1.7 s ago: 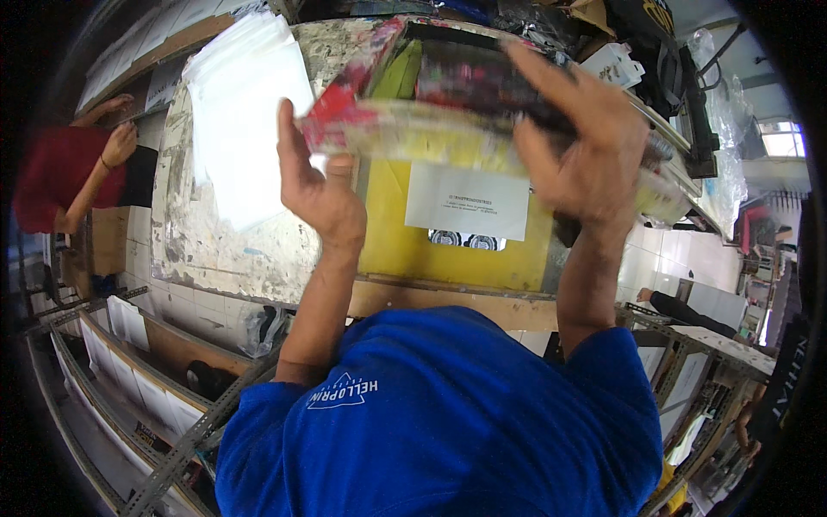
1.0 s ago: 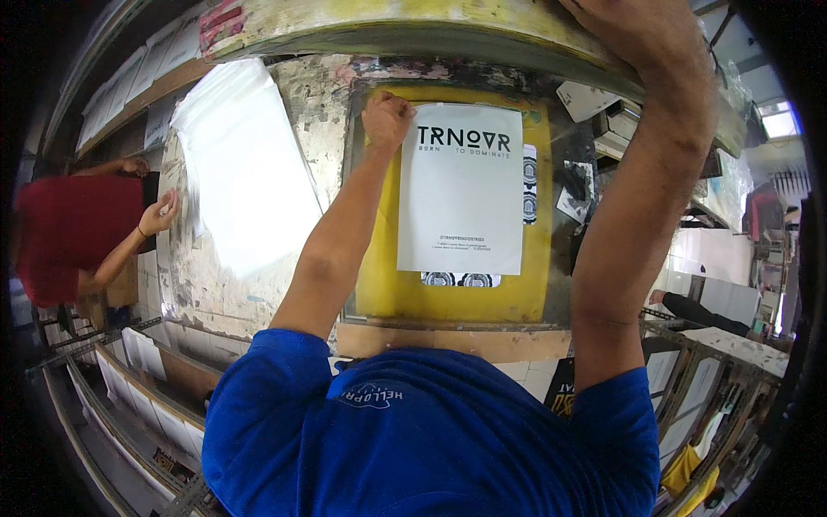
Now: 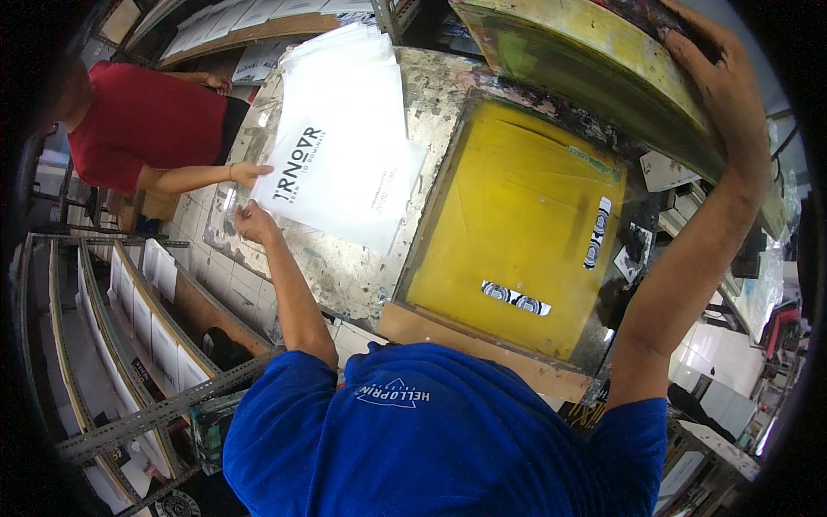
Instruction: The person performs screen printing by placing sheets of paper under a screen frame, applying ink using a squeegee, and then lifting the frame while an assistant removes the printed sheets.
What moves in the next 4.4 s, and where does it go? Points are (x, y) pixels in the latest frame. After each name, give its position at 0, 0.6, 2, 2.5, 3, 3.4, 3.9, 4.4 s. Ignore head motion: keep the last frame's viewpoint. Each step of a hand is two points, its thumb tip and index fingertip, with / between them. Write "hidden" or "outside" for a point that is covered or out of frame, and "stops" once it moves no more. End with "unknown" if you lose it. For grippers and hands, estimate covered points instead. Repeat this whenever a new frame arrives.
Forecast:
wooden screen printing frame: (607, 78) (617, 77) (632, 112) (632, 119) (584, 154) (538, 208) (533, 201) (525, 206)
ink-stained red squeegee: (653, 19) (651, 15) hidden hidden (610, 118) (532, 273) (546, 215) (563, 121)
white sheet: (339, 178) (217, 107) hidden hidden hidden hidden hidden hidden
white sheet: hidden (349, 140) (543, 212) (541, 219) (555, 253) stops
left hand: (250, 198)/(246, 202) (403, 186)/(393, 176) (542, 260)/(553, 230) (539, 269)/(552, 238) (503, 244)/(439, 134) (448, 297)/(427, 246) (440, 292)/(426, 255) (444, 297)/(426, 255)
right hand: (668, 36)/outside (665, 39)/outside (658, 17)/outside (670, 35)/(653, 10) (631, 141)/(632, 98) (524, 271)/(531, 240) (536, 223)/(538, 182) (560, 124)/(556, 92)

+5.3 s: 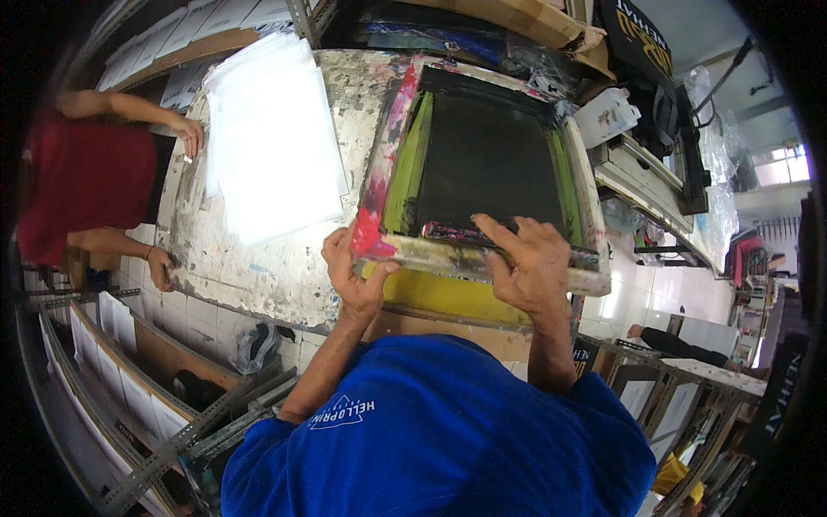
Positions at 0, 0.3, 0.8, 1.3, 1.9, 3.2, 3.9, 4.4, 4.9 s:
wooden screen printing frame: (485, 171) (514, 124) (554, 49) (535, 31) (506, 37) (539, 56) (539, 66) (543, 78) (516, 81)
ink-stained red squeegee: (498, 238) (541, 110) (567, 17) (608, 12) outside hidden hidden hidden hidden
white sheet: (495, 206) (495, 206) (480, 192) (450, 151) (254, 186) (188, 15) hidden hidden hidden
left hand: (401, 262)/(360, 224) (389, 151)/(346, 118) (436, 122)/(433, 110) (351, 111)/(350, 112) (181, 235)/(173, 246) (471, 223)/(478, 189) (472, 241)/(479, 203) unknown
right hand: (491, 257)/(480, 213) (544, 155)/(552, 82) (571, 39)/outside (568, 18)/outside (576, 18)/outside (567, 0)/outside outside (562, 3)/outside (570, 63)/(567, 26)

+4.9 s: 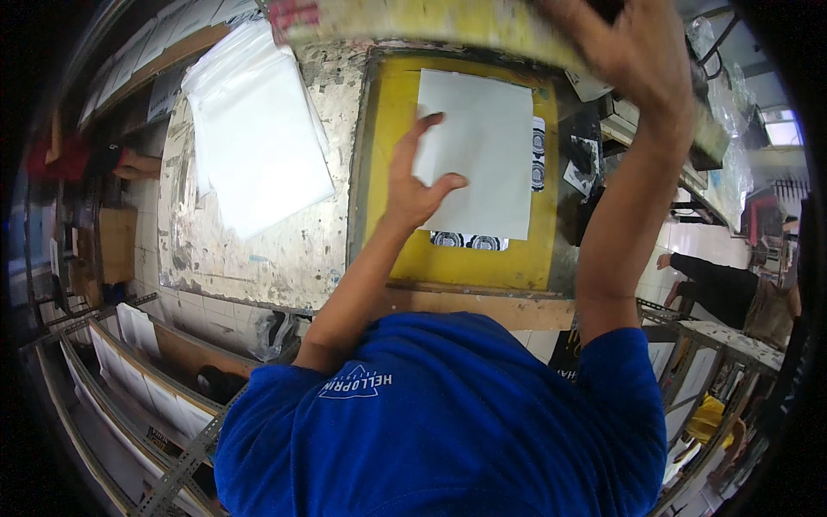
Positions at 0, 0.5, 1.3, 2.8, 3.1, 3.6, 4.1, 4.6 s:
wooden screen printing frame: (485, 28) (465, 139) (457, 147) (473, 31) (485, 24) (503, 16) (519, 9) (490, 3)
ink-stained red squeegee: hidden (480, 219) (479, 74) hidden hidden hidden hidden hidden
white sheet: (476, 153) (476, 153) (476, 153) (476, 153) (473, 156) (474, 151) (341, 151) (238, 195)
left hand: (469, 183)/(424, 112) (403, 259)/(361, 210) (399, 263)/(368, 225) (383, 82)/(360, 60) (418, 87)/(412, 74) (417, 77)/(418, 77) (245, 162)/(247, 160) (216, 191)/(202, 196)
right hand: outside (463, 222)/(453, 193) (477, 80)/(462, 45) outside unknown

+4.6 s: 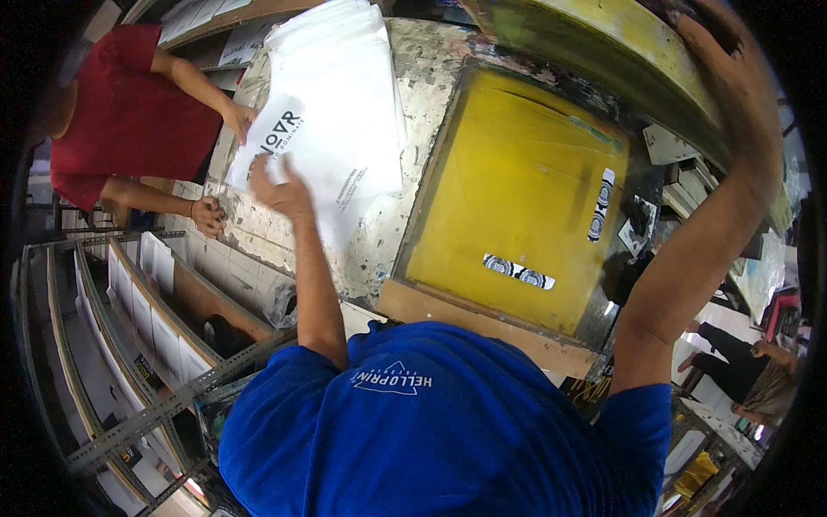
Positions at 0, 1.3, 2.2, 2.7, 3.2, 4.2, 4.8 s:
wooden screen printing frame: (620, 65) (639, 77) (623, 90) (542, 177) (538, 170) (534, 175) (572, 173)
ink-stained red squeegee: hidden hidden hidden (534, 247) (546, 194) (577, 87) (584, 208)
white sheet: hidden (540, 172) (551, 191) stops
left hand: (282, 153)/(266, 155) (540, 232)/(548, 199) (542, 223)/(533, 160) (445, 272)/(424, 220) (443, 268)/(425, 229) (446, 273)/(425, 228) (438, 197)/(423, 181)
right hand: (673, 17)/outside (680, 14)/outside (675, 57)/(664, 15) (528, 252)/(531, 215) (541, 203)/(535, 161) (577, 90)/(575, 59) (567, 234)/(566, 172)

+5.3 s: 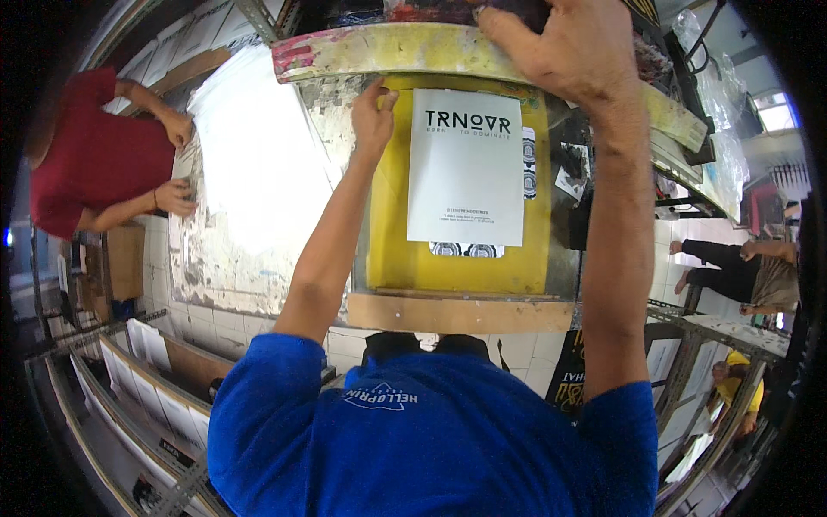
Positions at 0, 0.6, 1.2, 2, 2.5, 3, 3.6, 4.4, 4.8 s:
wooden screen printing frame: (478, 54) (469, 27) (467, 20) (466, 15) (486, 23) (495, 36) (473, 55) (460, 150) (460, 155)
ink-stained red squeegee: (485, 10) outside outside outside hidden hidden hidden (474, 209) (474, 106)
white sheet: (467, 167) (453, 150) (279, 184) (166, 122) hidden hidden hidden hidden hidden
white sheet: hidden hidden hidden (273, 170) (422, 145) (469, 166) stops
left hand: (396, 93)/(381, 80) (399, 93)/(399, 95) (218, 215)/(220, 215) (335, 186)/(328, 178) (449, 196)/(446, 164) (484, 224)/(488, 190) (476, 207)/(459, 155) (396, 265)/(372, 234) (396, 271)/(372, 243)
right hand: (495, 12)/outside outside outside outside outside outside (496, 18)/outside (468, 220)/(453, 184) (470, 115)/(455, 80)

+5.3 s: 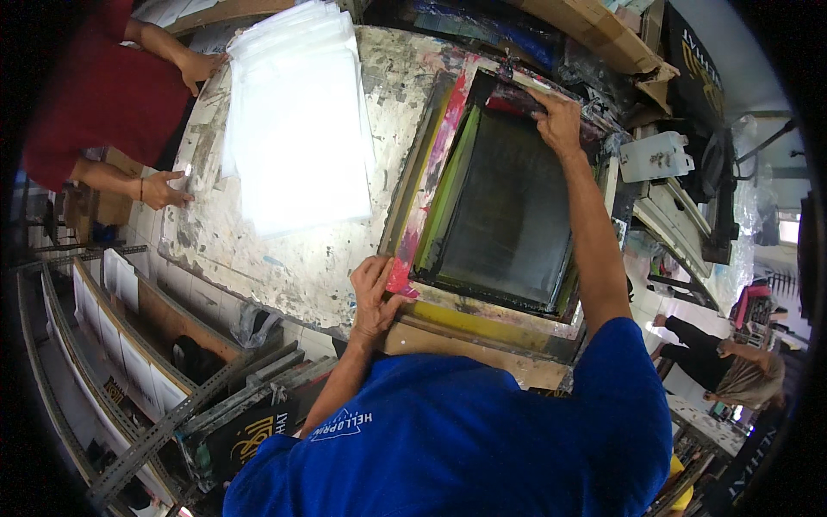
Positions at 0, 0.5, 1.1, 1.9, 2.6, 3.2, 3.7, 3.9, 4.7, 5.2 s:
wooden screen printing frame: (504, 196) (522, 202) (649, 159) (652, 110) (599, 85) (612, 89) (629, 109) (638, 110) (647, 140) (618, 168)
ink-stained red squeegee: (543, 111) (532, 246) (682, 125) (677, 86) (671, 60) (677, 62) (701, 89) (713, 108) hidden hidden
white sheet: (531, 227) (531, 227) (531, 227) (511, 210) (278, 184) (172, 68) hidden hidden hidden hidden
white sheet: hidden hidden hidden hidden hidden (301, 136) (360, 165) (410, 171) (476, 200) (527, 226)
left hand: (412, 297)/(394, 258) (416, 290)/(394, 255) (472, 114)/(464, 93) (423, 109)/(421, 111) (218, 203)/(202, 204) (358, 185)/(354, 180) (408, 221)/(404, 199) (443, 231)/(450, 206) unknown
right hand: (534, 115)/(526, 88) (523, 250)/(513, 215) (681, 154)/(698, 93) (688, 86)/(683, 56) (682, 91)/(680, 44) (681, 92)/(673, 47) (684, 101)/(693, 64) (682, 98)/(691, 60) (679, 99)/(679, 67) (663, 140)/(667, 98)

